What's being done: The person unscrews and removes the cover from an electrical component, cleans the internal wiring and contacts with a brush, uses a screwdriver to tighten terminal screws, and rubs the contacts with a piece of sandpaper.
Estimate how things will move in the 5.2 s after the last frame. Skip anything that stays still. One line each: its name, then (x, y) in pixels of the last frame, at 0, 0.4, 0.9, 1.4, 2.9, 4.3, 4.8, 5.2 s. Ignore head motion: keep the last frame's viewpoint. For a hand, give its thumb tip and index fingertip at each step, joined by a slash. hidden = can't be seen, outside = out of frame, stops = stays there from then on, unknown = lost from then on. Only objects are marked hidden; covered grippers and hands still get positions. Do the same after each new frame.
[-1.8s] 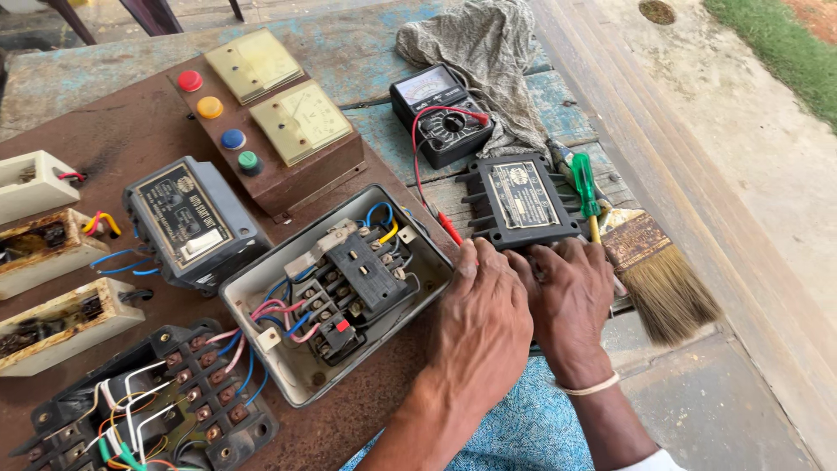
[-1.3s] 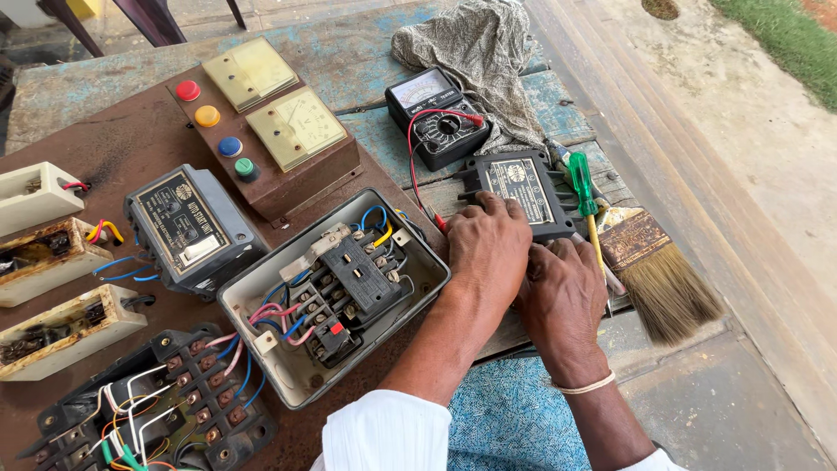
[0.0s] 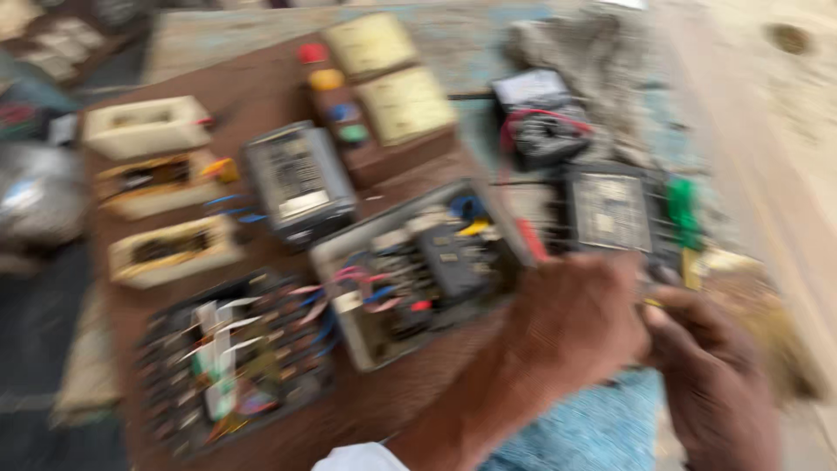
small grey-green piece of sandpaper: (651, 306) (468, 329) (331, 303) (305, 290) (322, 274) (288, 290) (296, 279) (268, 284)
left hand: (638, 320)/(617, 296) (367, 380)/(372, 360) (221, 335)/(214, 325) (248, 322)/(245, 312) (284, 302)/(291, 302) (272, 306)/(266, 309) (268, 308)/(267, 314) (257, 310)/(255, 318)
right hand: (650, 323)/(642, 303) (494, 331)/(494, 310) (342, 321)/(336, 274) (311, 306)/(309, 252) (319, 285)/(335, 257) (277, 295)/(295, 256) (283, 280)/(304, 247) (254, 288)/(274, 252)

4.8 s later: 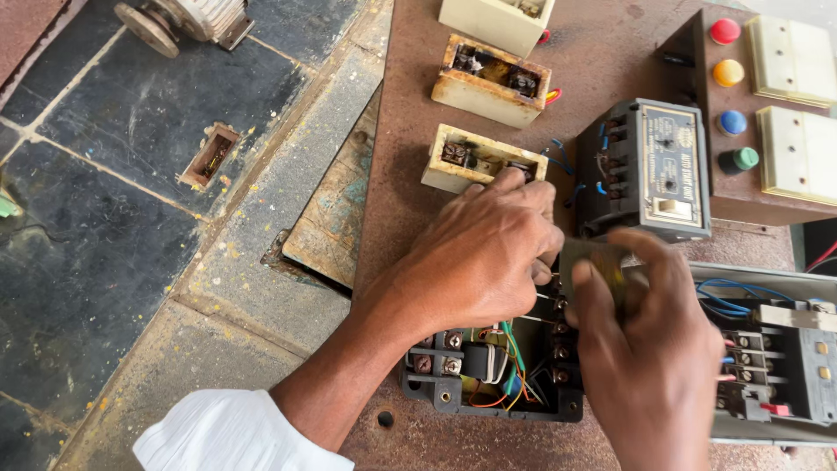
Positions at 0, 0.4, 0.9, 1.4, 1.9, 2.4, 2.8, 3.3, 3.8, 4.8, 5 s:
small grey-green piece of sandpaper: (592, 266) (584, 262) (594, 259) (589, 240) (614, 262) (581, 235) (576, 242) (568, 234) (566, 224) (653, 253) (688, 289)
left hand: (523, 271)/(522, 278) (510, 266)/(509, 275) (513, 265)/(514, 276) (514, 255)/(516, 279) (521, 262)/(522, 269) (523, 258)/(516, 261) (529, 258)/(533, 259) (526, 260)/(533, 264) (522, 254)/(533, 269) (531, 262)/(540, 265) (534, 264)/(537, 263)
right hand: (586, 261)/(618, 235) (574, 260)/(607, 229) (583, 252)/(614, 228) (581, 236)/(602, 216) (604, 278)/(619, 250) (568, 241)/(595, 194) (575, 255)/(574, 229) (559, 239)/(558, 224) (554, 239)/(551, 218) (684, 241)/(689, 234) (720, 256)/(701, 238)

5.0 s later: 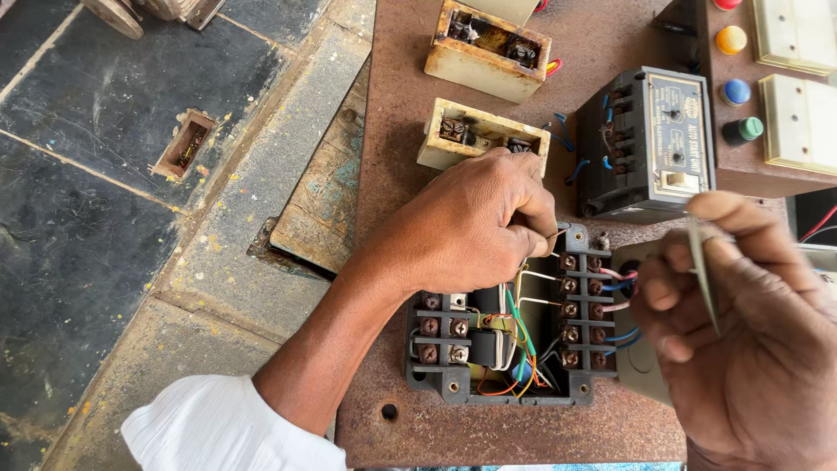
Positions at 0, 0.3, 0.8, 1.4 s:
small grey-green piece of sandpaper: (702, 272) (639, 257) (585, 260) (583, 270)
left hand: (540, 249)/(542, 248) (496, 263)/(534, 268) (505, 278)/(525, 278) (521, 289)/(534, 275)
right hand: (736, 238)/(718, 219) (643, 281)/(671, 220) (565, 273)/(565, 219) (554, 309)/(584, 216)

